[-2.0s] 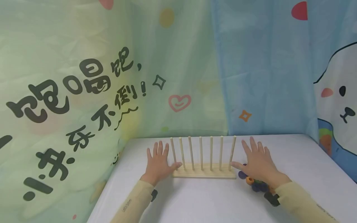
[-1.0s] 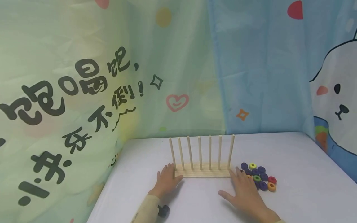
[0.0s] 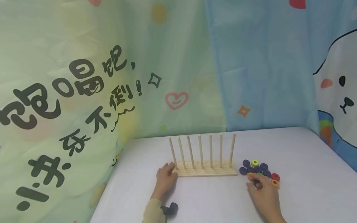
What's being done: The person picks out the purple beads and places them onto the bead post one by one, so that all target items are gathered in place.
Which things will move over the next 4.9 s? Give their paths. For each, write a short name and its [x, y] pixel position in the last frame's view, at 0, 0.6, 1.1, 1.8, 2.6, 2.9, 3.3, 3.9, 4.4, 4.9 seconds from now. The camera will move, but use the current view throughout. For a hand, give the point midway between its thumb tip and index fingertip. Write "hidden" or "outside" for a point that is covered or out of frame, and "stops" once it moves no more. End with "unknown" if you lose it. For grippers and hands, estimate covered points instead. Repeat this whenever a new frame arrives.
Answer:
purple bead: [259, 184] [257, 183] [250, 185] [246, 186] [234, 183] [229, 178] [225, 170] [214, 158] [209, 152] [202, 149]
right hand: [251, 177] [261, 179] [254, 182] [248, 183] [236, 181] [231, 175] [227, 167] [216, 155] [211, 150] [205, 148]

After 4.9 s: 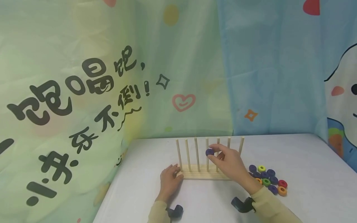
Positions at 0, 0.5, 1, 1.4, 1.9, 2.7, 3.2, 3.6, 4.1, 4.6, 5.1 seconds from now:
purple bead: [210, 152] [199, 148] [193, 140] [187, 138] [180, 135] [176, 136] [174, 136] [181, 165] stops
right hand: [212, 151] [203, 146] [196, 141] [190, 138] [186, 135] [182, 136] [181, 136] [181, 136] [181, 139] [185, 140] [191, 151]

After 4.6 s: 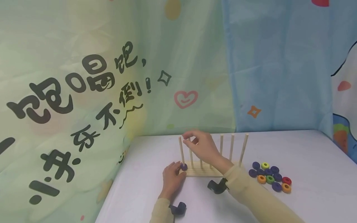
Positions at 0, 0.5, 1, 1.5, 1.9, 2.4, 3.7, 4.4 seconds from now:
right hand: [188, 138] [193, 149] [204, 163] [215, 170] [224, 173] [236, 179] [259, 177] [277, 179]

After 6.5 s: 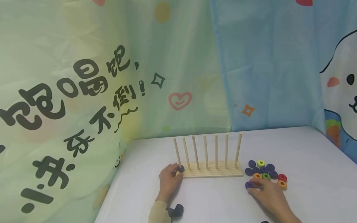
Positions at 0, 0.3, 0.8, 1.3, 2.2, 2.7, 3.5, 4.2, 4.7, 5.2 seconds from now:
purple bead: [249, 185] [248, 185] [240, 185] [237, 184] [233, 179] [221, 179] [209, 170] [198, 161] [194, 152] [192, 144]
right hand: [251, 183] [250, 183] [243, 183] [239, 181] [233, 176] [223, 176] [210, 167] [199, 160] [195, 151] [193, 142]

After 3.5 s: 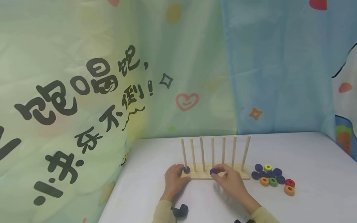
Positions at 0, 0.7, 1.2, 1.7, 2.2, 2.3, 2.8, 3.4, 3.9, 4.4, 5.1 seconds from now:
purple bead: [214, 172] [203, 163] [200, 153] [198, 145] [190, 138] [189, 137] [186, 135] [183, 138] [183, 140] [186, 166] [186, 166]
right hand: [216, 169] [205, 161] [202, 152] [200, 144] [193, 137] [192, 136] [189, 134] [186, 136] [186, 139] [186, 139] [189, 141]

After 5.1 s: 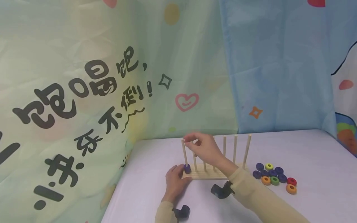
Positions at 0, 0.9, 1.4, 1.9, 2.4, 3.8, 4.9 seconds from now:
right hand: [189, 141] [204, 160] [208, 167] [214, 172] [226, 173] [256, 169] [256, 173]

